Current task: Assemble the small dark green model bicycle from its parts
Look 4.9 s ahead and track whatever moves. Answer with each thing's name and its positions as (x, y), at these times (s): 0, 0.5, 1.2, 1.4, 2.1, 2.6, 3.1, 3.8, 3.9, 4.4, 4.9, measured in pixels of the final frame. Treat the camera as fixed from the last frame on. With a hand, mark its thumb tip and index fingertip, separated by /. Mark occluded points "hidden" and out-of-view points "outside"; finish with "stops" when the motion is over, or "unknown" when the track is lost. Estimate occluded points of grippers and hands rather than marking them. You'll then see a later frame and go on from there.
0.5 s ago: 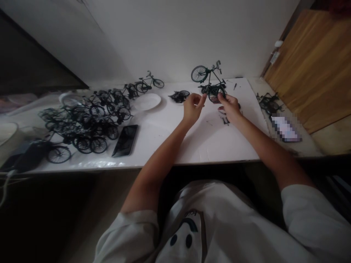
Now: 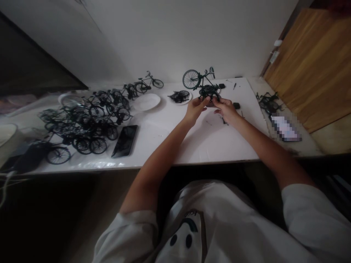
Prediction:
small dark green model bicycle: (203, 85) (201, 87) (212, 93) (212, 92) (211, 93) (211, 93) (211, 92) (211, 92) (212, 93) (206, 89) (206, 91)
left hand: (211, 97)/(209, 101) (210, 95)/(207, 101) (215, 100)/(212, 104) (214, 98)/(213, 103) (205, 92)/(214, 100) (204, 91)/(213, 98) (203, 91)/(213, 96) (207, 93)/(213, 100) (215, 102)/(214, 103) (208, 99)/(206, 99) (208, 100)/(205, 95)
right hand: (210, 97)/(210, 101) (208, 100)/(208, 103) (210, 100)/(211, 94) (211, 99)/(211, 94) (211, 100)/(211, 94) (210, 100)/(210, 94) (210, 100)/(210, 93) (212, 99)/(210, 93) (211, 99)/(210, 94) (220, 110)/(224, 110) (227, 117)/(227, 115)

